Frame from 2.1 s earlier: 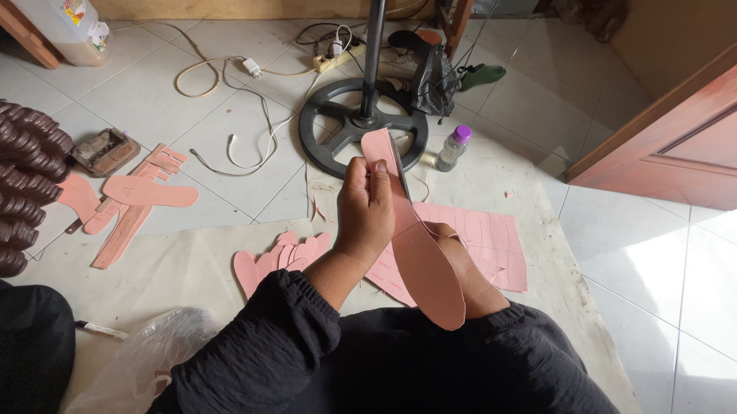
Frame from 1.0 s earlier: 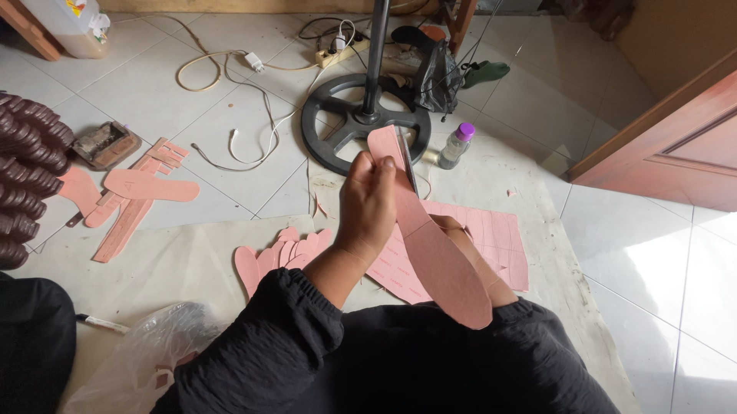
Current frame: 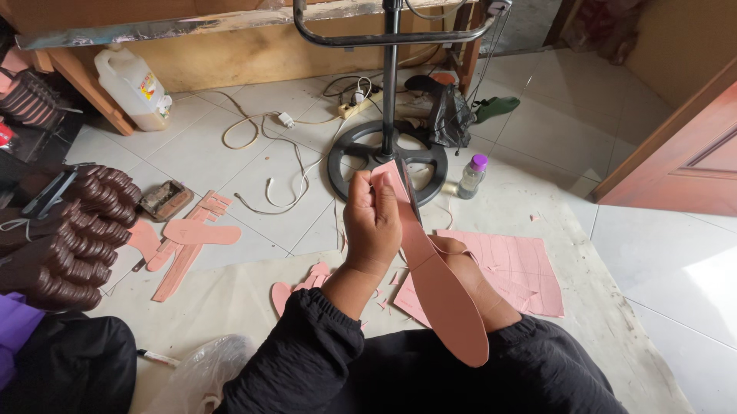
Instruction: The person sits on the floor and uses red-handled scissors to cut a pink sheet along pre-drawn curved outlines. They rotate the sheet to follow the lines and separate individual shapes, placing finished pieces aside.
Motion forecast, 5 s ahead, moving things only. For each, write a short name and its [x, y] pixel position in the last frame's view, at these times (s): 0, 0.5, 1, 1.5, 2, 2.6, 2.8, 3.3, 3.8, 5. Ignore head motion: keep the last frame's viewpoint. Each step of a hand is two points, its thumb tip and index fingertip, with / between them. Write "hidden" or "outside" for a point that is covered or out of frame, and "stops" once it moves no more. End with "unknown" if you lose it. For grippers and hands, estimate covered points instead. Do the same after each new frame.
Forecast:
red-handled scissors: [418, 216] [412, 215] [422, 230] [421, 229] [427, 229] [428, 229] [425, 227] [426, 226] [423, 226] [431, 230]
pink insole-shaped cutout: [426, 266] [424, 261] [429, 275] [429, 275] [437, 288] [439, 287] [426, 288] [408, 296] [409, 295] [389, 296]
left hand: [386, 178]/[386, 186] [380, 177]/[384, 187] [393, 186]/[397, 193] [391, 185]/[397, 196] [404, 195]/[411, 205] [402, 193]/[412, 196] [401, 191]/[410, 196] [407, 198]/[416, 205] stops
right hand: [423, 260]/[422, 247] [418, 269]/[414, 254] [413, 262]/[412, 262] [419, 252]/[409, 256] [417, 261]/[419, 258] [420, 253]/[417, 254] [419, 248]/[419, 249] [422, 248]/[432, 265] [418, 250]/[422, 262] [428, 253]/[440, 269]

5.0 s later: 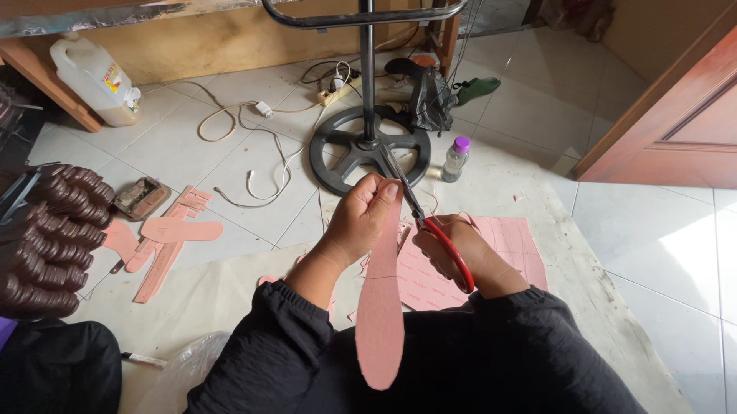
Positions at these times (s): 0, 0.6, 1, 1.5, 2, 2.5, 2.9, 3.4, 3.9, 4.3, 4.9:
red-handled scissors: [419, 215] [442, 204] [501, 191] [522, 203] [512, 223] [507, 232] [517, 204] [583, 183] [569, 150] [568, 163] [564, 163]
pink insole-shaped cutout: [381, 284] [376, 267] [315, 192] [307, 288] [307, 288] [307, 288] hidden hidden hidden hidden hidden
pink sheet with drawn outlines: [420, 276] [420, 276] [420, 276] [420, 276] [420, 276] [461, 263] [478, 222] [484, 137] [523, 46] [517, 69] [539, 44]
left hand: [392, 188]/[399, 194] [380, 182]/[385, 180] [277, 197]/[269, 185] [301, 269]/[286, 276] [420, 267]/[392, 248] [416, 288]/[395, 266] [424, 244]/[418, 240] [395, 165]/[425, 155] [402, 186]/[404, 138] [411, 167]/[419, 152] [427, 175]/[433, 161]
right hand: [417, 238]/[430, 254] [433, 219]/[435, 233] [482, 198]/[477, 213] [500, 211]/[494, 230] [483, 249]/[506, 258] [483, 250]/[499, 262] [493, 218]/[495, 229] [594, 174]/[558, 175] [521, 144]/[522, 152] [522, 158]/[530, 167] [523, 160]/[529, 170]

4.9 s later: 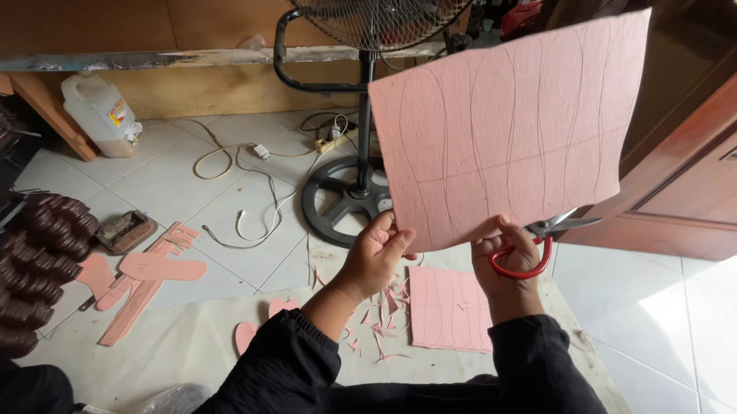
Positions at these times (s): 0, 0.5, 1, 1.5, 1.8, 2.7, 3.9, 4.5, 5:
red-handled scissors: [541, 228] [538, 236] [548, 235] [542, 237] [481, 237] [417, 254] [420, 250] [422, 255] [430, 255]
pink sheet with drawn outlines: [507, 132] [481, 148] [444, 142] [437, 141] [339, 168] [280, 175] [280, 193] [274, 188] [261, 182]
left hand: [411, 231]/[418, 217] [378, 221]/[390, 217] [322, 200]/[325, 195] [347, 217]/[365, 203] [397, 239]/[414, 246] [377, 222]/[391, 222] [381, 228]/[412, 233] [377, 228]/[402, 219] [381, 225]/[407, 221]
right hand: [503, 221]/[509, 231] [503, 226]/[509, 234] [508, 223]/[506, 229] [506, 223]/[511, 230] [443, 241]/[437, 247] [390, 272]/[392, 281] [404, 272]/[401, 279] [414, 279]/[416, 286] [426, 279]/[430, 291]

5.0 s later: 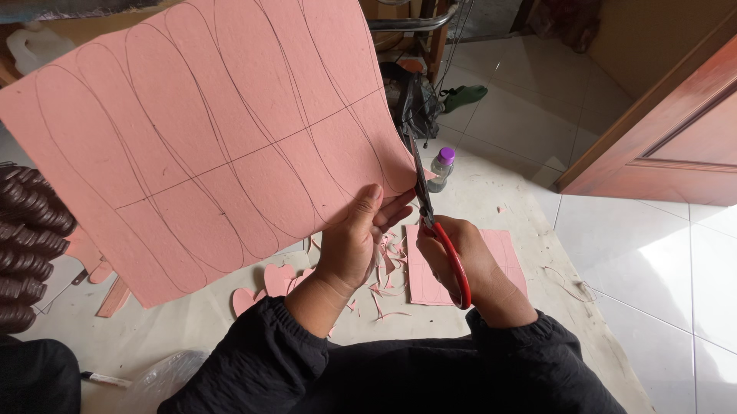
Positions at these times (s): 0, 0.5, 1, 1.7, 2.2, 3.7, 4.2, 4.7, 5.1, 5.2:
pink sheet with drawn outlines: [213, 140] [230, 131] [248, 120] [265, 126] [262, 122] [276, 124] [275, 124] [296, 128] stops
left hand: [373, 185]/[401, 179] [371, 186]/[398, 181] [384, 193]/[416, 196] [383, 193]/[412, 197] [382, 191]/[412, 196] [384, 199]/[404, 208] [381, 198]/[398, 200] [396, 207]/[417, 220] [389, 205]/[407, 217] [389, 206]/[405, 217]
right hand: [423, 239]/[428, 251] [426, 239]/[433, 253] [419, 243]/[422, 248] [419, 241]/[423, 248] [417, 237]/[420, 247] [421, 233]/[423, 248] [417, 232]/[418, 249] [422, 230]/[425, 246] [416, 227]/[418, 245] [416, 226]/[417, 244]

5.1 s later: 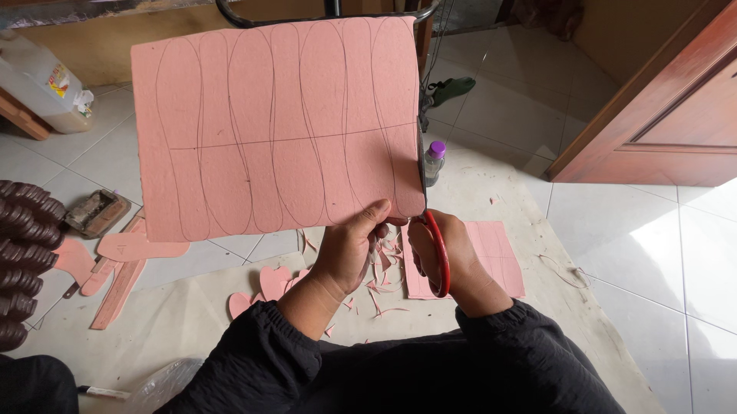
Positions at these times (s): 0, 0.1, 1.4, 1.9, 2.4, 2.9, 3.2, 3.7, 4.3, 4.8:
red-handled scissors: [426, 207] [426, 207] [448, 205] [437, 203] [440, 200] [438, 201] [437, 201] [436, 200] [433, 201] [428, 202]
pink sheet with drawn outlines: [279, 128] [280, 127] [264, 115] [281, 136] [277, 138] [290, 140] [280, 142] [287, 146] [256, 148] [256, 143]
left hand: [381, 203]/[399, 214] [381, 204]/[398, 214] [354, 213]/[372, 204] [358, 208]/[380, 208] [363, 206]/[384, 220] [363, 207]/[387, 215] [364, 209]/[383, 217] [364, 205]/[386, 212] [358, 205]/[381, 209] [353, 201]/[376, 212]
right hand: [409, 224]/[412, 241] [410, 222]/[411, 241] [430, 218]/[432, 233] [419, 222]/[416, 240] [412, 221]/[418, 235] [413, 228]/[420, 245] [414, 231]/[419, 249] [412, 225]/[419, 247] [412, 226]/[415, 242] [412, 222]/[417, 241]

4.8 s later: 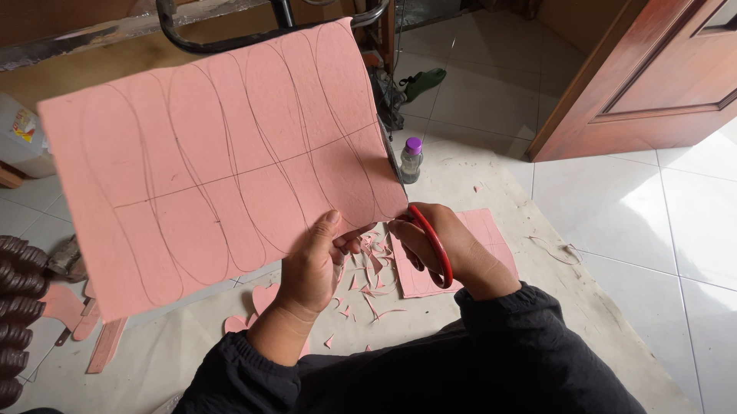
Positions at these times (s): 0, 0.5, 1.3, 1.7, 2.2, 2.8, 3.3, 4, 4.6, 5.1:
red-handled scissors: [408, 201] [405, 202] [401, 204] [405, 202] [420, 196] [416, 199] [420, 200] [433, 190] [430, 191] [437, 186]
pink sheet with drawn outlines: [225, 166] [226, 171] [222, 177] [215, 170] [233, 169] [238, 176] [241, 175] [255, 177] [251, 181] [271, 191]
left hand: [332, 211]/[358, 219] [330, 213]/[357, 219] [327, 215]/[357, 221] [331, 216]/[360, 224] [347, 226]/[378, 236] [345, 224]/[373, 231] [347, 221]/[378, 226] [365, 232]/[392, 250] [359, 231]/[388, 242] [377, 234]/[406, 252]
right hand: [394, 224]/[402, 241] [394, 221]/[398, 247] [395, 226]/[397, 251] [394, 219]/[403, 244] [404, 213]/[413, 237] [398, 208]/[401, 239] [401, 208]/[399, 235] [409, 209]/[411, 228] [407, 206]/[409, 229] [409, 213]/[418, 217]

